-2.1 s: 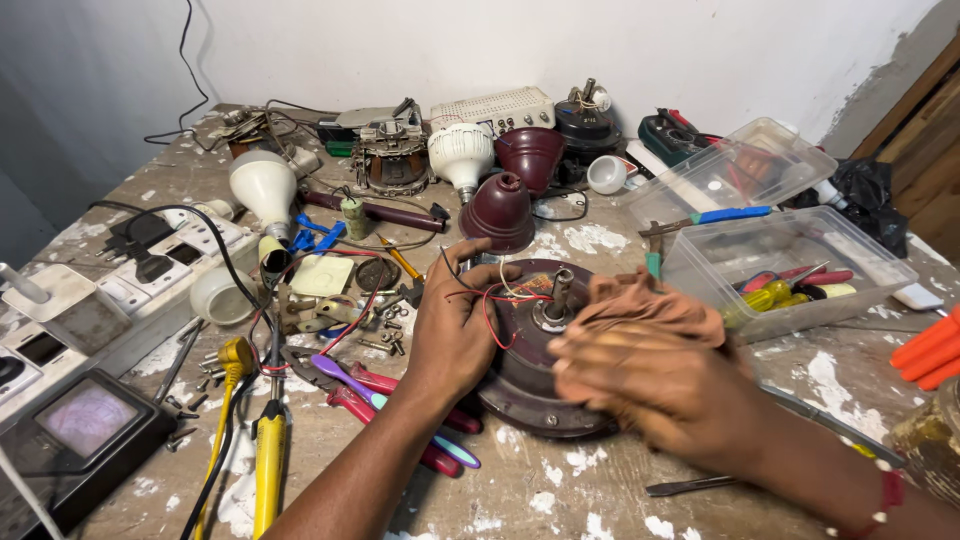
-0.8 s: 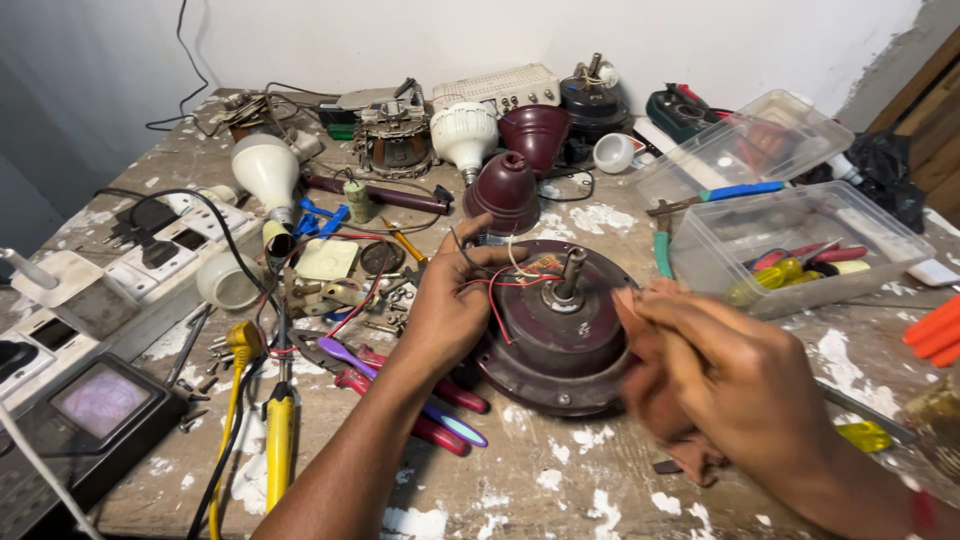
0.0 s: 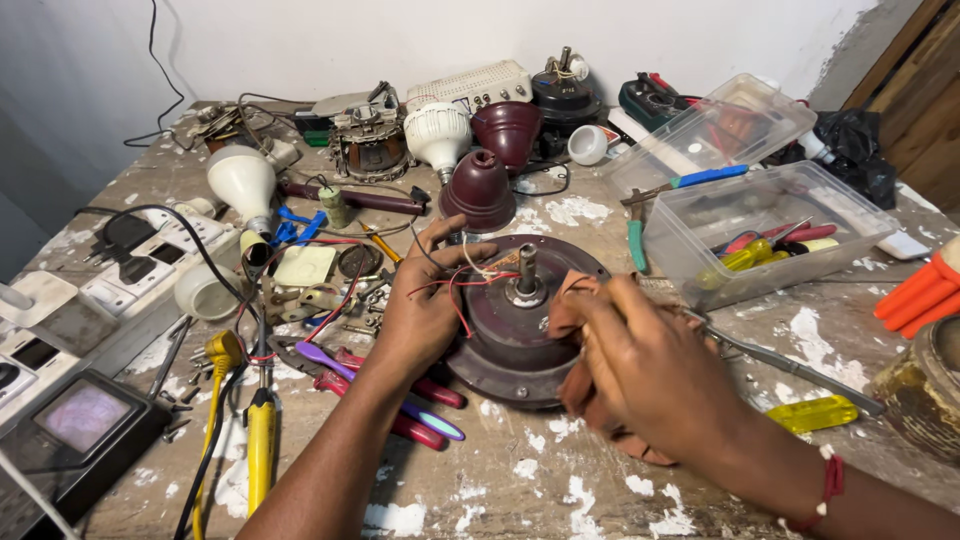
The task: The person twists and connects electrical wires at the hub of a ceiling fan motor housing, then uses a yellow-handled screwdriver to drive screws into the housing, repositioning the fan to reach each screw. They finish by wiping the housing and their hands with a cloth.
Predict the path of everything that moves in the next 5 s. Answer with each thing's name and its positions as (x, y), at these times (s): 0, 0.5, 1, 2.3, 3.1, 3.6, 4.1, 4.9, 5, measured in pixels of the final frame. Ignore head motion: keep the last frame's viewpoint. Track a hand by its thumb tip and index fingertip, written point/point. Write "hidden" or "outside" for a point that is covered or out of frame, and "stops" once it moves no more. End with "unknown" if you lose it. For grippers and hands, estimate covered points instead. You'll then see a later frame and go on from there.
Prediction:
maroon ceiling fan motor housing: (522, 321) (528, 322) (538, 322) (545, 323) (503, 314) (518, 320) (547, 321) (527, 326) (529, 324)
orange-brown cloth: (588, 368) (622, 387) (638, 309) (624, 297) (624, 328) (609, 311) (727, 118) (684, 199) (684, 199)
left hand: (486, 283)/(492, 248) (483, 282)/(494, 250) (478, 278)/(471, 219) (428, 237)/(464, 217) (463, 242)/(457, 224) (481, 245)/(470, 227) (498, 245)/(484, 228) (475, 241)/(473, 231) (467, 242)/(469, 227)
right hand: (588, 340)/(570, 310) (608, 353)/(611, 337) (573, 242)/(561, 237) (580, 247)/(578, 243) (541, 385)/(550, 359) (582, 392)/(580, 360) outside (560, 261)/(560, 242) (587, 259)/(584, 244)

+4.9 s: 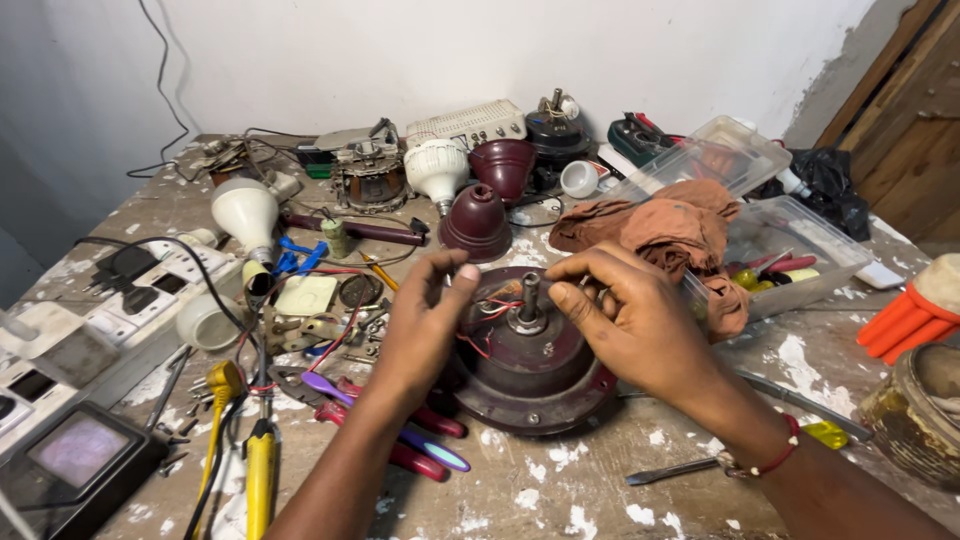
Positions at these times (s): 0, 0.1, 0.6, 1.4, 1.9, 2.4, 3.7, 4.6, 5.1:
large yellow-handled screwdriver: (758, 451) (758, 451) (739, 454) (633, 245) (564, 230) (752, 221) (651, 304) (598, 311) (588, 320)
left hand: (473, 270)/(471, 261) (466, 272)/(467, 257) (495, 315)/(490, 263) (493, 320)/(481, 260) (489, 317)/(478, 269) (500, 311)/(486, 262) (511, 317)/(491, 267) (504, 315)/(489, 269) (501, 311)/(487, 270)
right hand: (558, 290)/(557, 272) (584, 289)/(581, 274) (760, 477)/(730, 426) (624, 270)/(627, 254) (565, 249)/(582, 220) (793, 206)/(850, 170) (683, 278)/(692, 192) (578, 311)/(584, 183) (558, 325)/(550, 206)

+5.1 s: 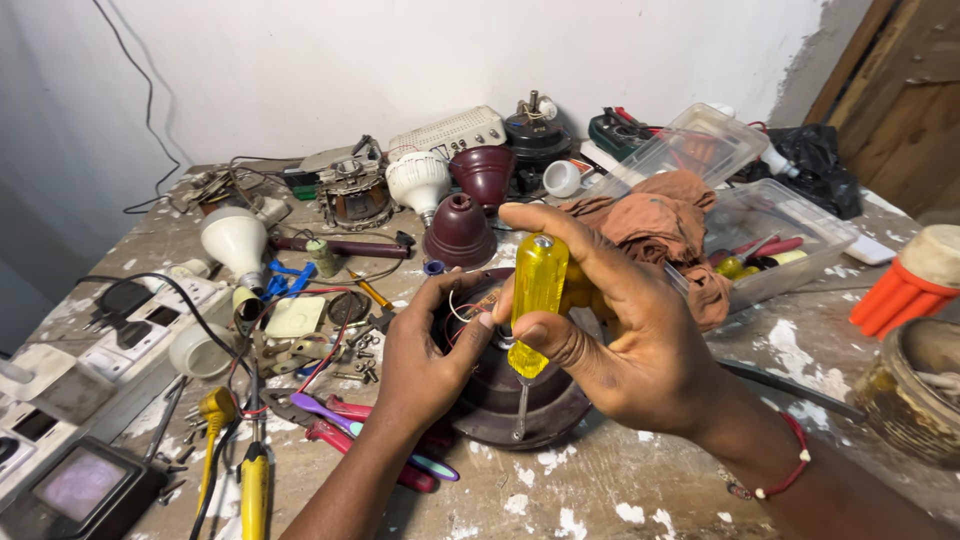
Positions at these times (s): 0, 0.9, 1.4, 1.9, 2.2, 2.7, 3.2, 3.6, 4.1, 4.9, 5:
maroon ceiling fan motor housing: (510, 368) (522, 358) (521, 352) (530, 352) (532, 352) (535, 353) (527, 351) stops
large yellow-handled screwdriver: (533, 330) (511, 330) (552, 333) (608, 359) (595, 347) (639, 320) (646, 322) (646, 313) (645, 323) (623, 330) (611, 338)
left hand: (488, 318)/(473, 277) (496, 306)/(480, 276) (501, 307)/(484, 276) (512, 309)/(494, 283) (514, 309)/(495, 286) (515, 311)/(497, 287) (454, 282)/(471, 269) (425, 277)/(455, 265) (425, 278)/(454, 267) (443, 282)/(459, 268) (443, 283)/(458, 267)
right hand: (524, 332)/(512, 215) (485, 341)/(480, 257) (531, 332)/(565, 283) (611, 375)/(652, 321) (596, 349)/(620, 305) (649, 294)/(668, 280) (644, 292)/(665, 282) (651, 282)/(667, 271) (646, 284)/(659, 272) (611, 317)/(647, 289) (598, 337)/(632, 298)

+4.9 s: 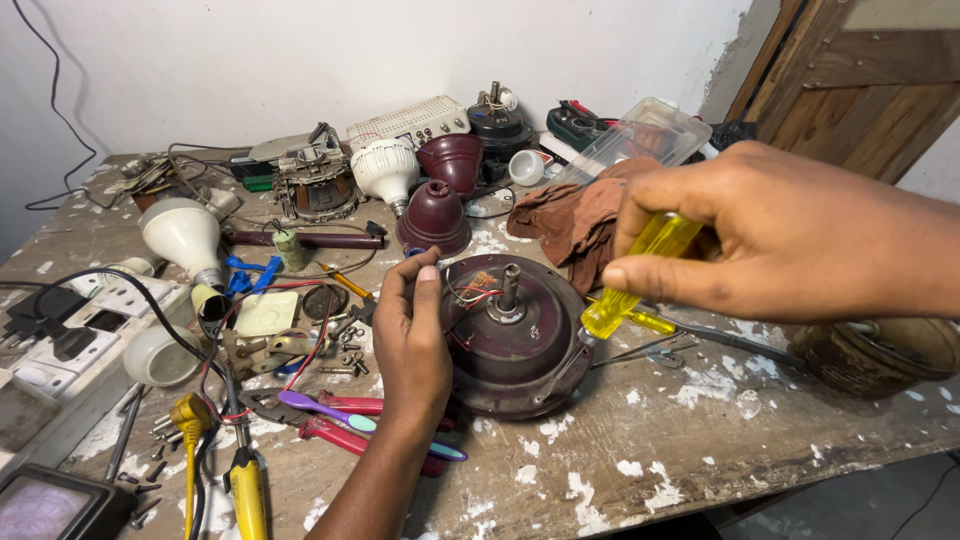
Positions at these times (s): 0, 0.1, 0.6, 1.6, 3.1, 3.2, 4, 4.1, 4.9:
maroon ceiling fan motor housing: (509, 336) (508, 336) (511, 337) (505, 335) (492, 337) (492, 337) (489, 347) (487, 348) (477, 348)
large yellow-handled screwdriver: (618, 300) (611, 308) (610, 318) (602, 317) (566, 292) (572, 292) (556, 291) (559, 283) (587, 281)
left hand: (425, 270)/(437, 257) (425, 270)/(437, 255) (430, 274)/(440, 256) (425, 270)/(440, 258) (405, 267)/(426, 260) (404, 267)/(426, 260) (399, 275)/(423, 268) (395, 276)/(421, 269) (390, 277)/(415, 270)
right hand: (608, 289)/(636, 261) (601, 306)/(626, 269) (631, 325)/(627, 291) (626, 332)/(607, 290) (545, 262)/(557, 204) (544, 258)/(567, 188) (537, 274)/(555, 201) (544, 264)/(562, 183) (594, 266)/(569, 164)

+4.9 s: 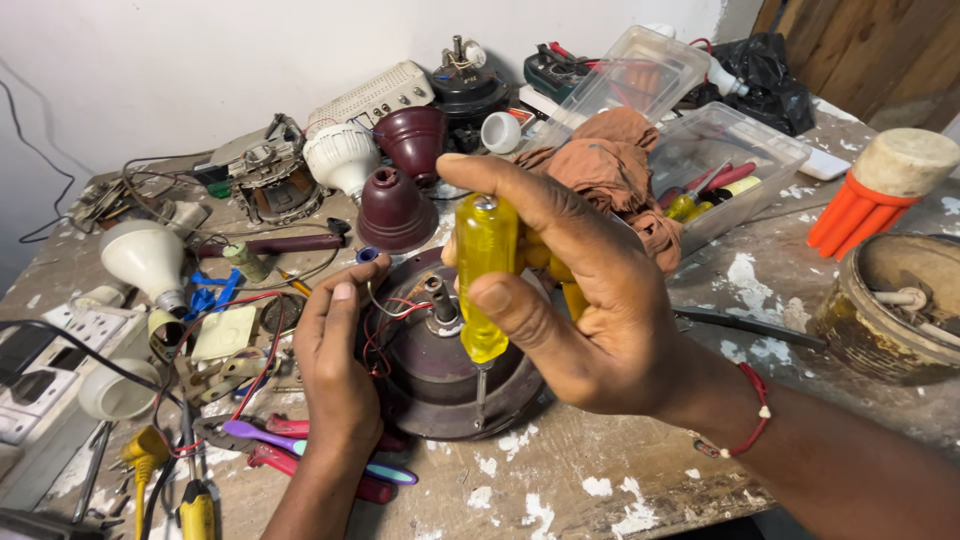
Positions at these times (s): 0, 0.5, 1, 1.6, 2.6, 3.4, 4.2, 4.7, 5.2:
maroon ceiling fan motor housing: (447, 348) (469, 339) (488, 331) (489, 329) (493, 326) (481, 330) (491, 327) (505, 319) (534, 291)
large yellow-handled screwdriver: (485, 307) (520, 305) (506, 326) (546, 273) (535, 294) (475, 327) (732, 366) (634, 328) (632, 230)
left hand: (341, 285)/(374, 270) (361, 277)/(393, 265) (388, 270)/(409, 255) (384, 265)/(412, 254) (393, 264)/(414, 255) (383, 267)/(406, 255) (412, 261)/(398, 265) (380, 239)/(415, 278) (414, 243)/(432, 291)
right hand: (482, 294)/(461, 161) (513, 272)/(532, 147) (525, 304)/(508, 176) (564, 245)/(582, 119) (569, 262)/(568, 146) (465, 315)/(438, 230) (780, 342)/(792, 356) (612, 316)/(612, 332) (607, 251)/(610, 260)

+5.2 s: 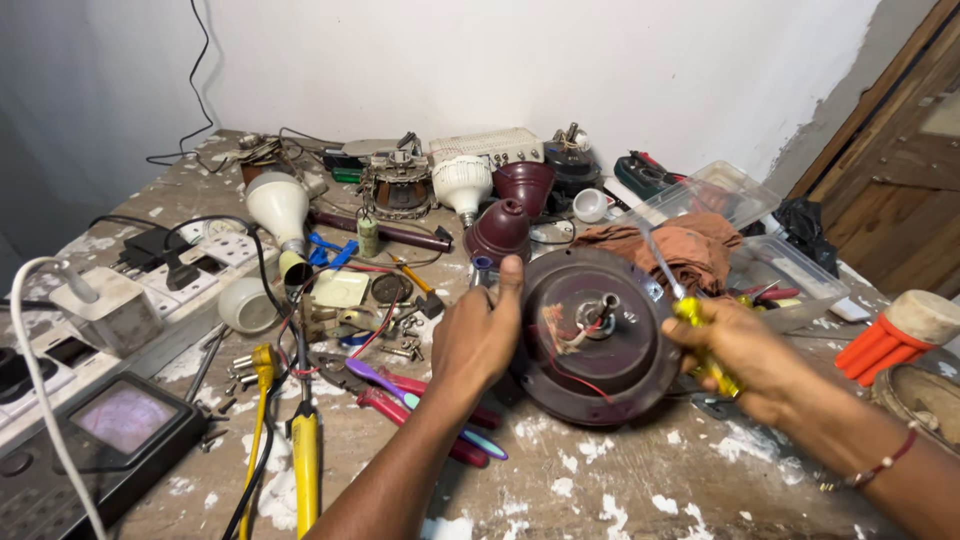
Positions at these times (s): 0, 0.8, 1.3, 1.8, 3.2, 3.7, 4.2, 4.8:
maroon ceiling fan motor housing: (591, 337) (576, 323) (532, 311) (521, 307) stops
large yellow-handled screwdriver: (687, 310) (585, 232) (565, 219) (600, 245) (594, 251) (594, 252) (594, 252) (610, 253)
left hand: (512, 263)/(493, 314) (510, 260)/(507, 238) (466, 251)/(471, 220) (447, 249)/(459, 235) (451, 251)/(463, 235) stops
right hand: (661, 322)/(660, 331) (594, 272)/(582, 228) (566, 257)/(567, 207) (587, 273)/(596, 240) (584, 282)/(589, 252) (584, 283)/(588, 254) (584, 284)/(590, 256) (629, 297)/(616, 253)

